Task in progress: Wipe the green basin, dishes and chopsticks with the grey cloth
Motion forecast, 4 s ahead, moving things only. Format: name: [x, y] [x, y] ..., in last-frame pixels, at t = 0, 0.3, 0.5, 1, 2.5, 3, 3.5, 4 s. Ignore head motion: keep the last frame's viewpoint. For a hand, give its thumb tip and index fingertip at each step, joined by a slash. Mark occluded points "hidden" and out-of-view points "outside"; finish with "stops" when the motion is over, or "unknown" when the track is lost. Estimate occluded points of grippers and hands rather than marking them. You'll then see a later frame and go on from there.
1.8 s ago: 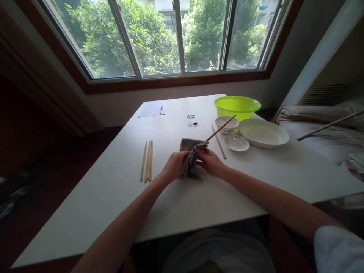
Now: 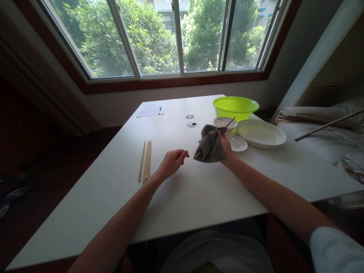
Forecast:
grey cloth: [210, 145] [218, 156] [212, 163] [210, 166] [205, 161] [195, 165] [195, 165] [199, 165]
wooden chopstick: [216, 137] [208, 142] [199, 152] [188, 153] [169, 142] [185, 152] [187, 152] [212, 135]
left hand: [187, 152]/[188, 159] [184, 148]/[185, 155] [186, 146]/[187, 152] [181, 143]/[180, 143] [152, 138]/[152, 138] [174, 140]/[173, 143] [176, 141]/[174, 143] [189, 158]/[183, 155]
right hand: [218, 129]/[215, 132] [205, 135]/[205, 144] [193, 148]/[193, 153] [191, 155]/[190, 158] [198, 149]/[198, 149] [196, 151]/[195, 148] [193, 158]/[194, 160] [210, 138]/[211, 138]

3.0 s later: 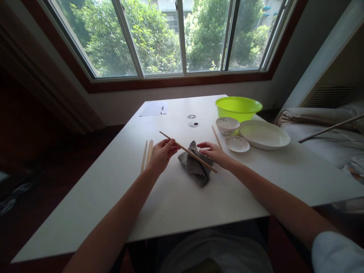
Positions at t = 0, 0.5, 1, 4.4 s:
wooden chopstick: [187, 151] [188, 151] [215, 134] [215, 140]
left hand: [176, 139]/[174, 142] [178, 140]/[176, 143] [190, 158]/[185, 155] [147, 158]/[140, 162]
right hand: [198, 150]/[197, 147] [194, 158]/[195, 160] [213, 138]/[213, 138] [203, 149]/[199, 140]

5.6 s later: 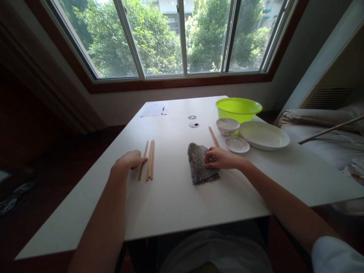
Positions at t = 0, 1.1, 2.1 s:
grey cloth: [201, 165] [194, 159] [199, 143]
wooden chopstick: [143, 160] [140, 158] [201, 142]
left hand: [147, 160]/[139, 165] [145, 155]/[139, 158] [193, 154]/[194, 157]
right hand: [205, 165]/[206, 164] [198, 151]/[201, 153] [216, 132]/[203, 133]

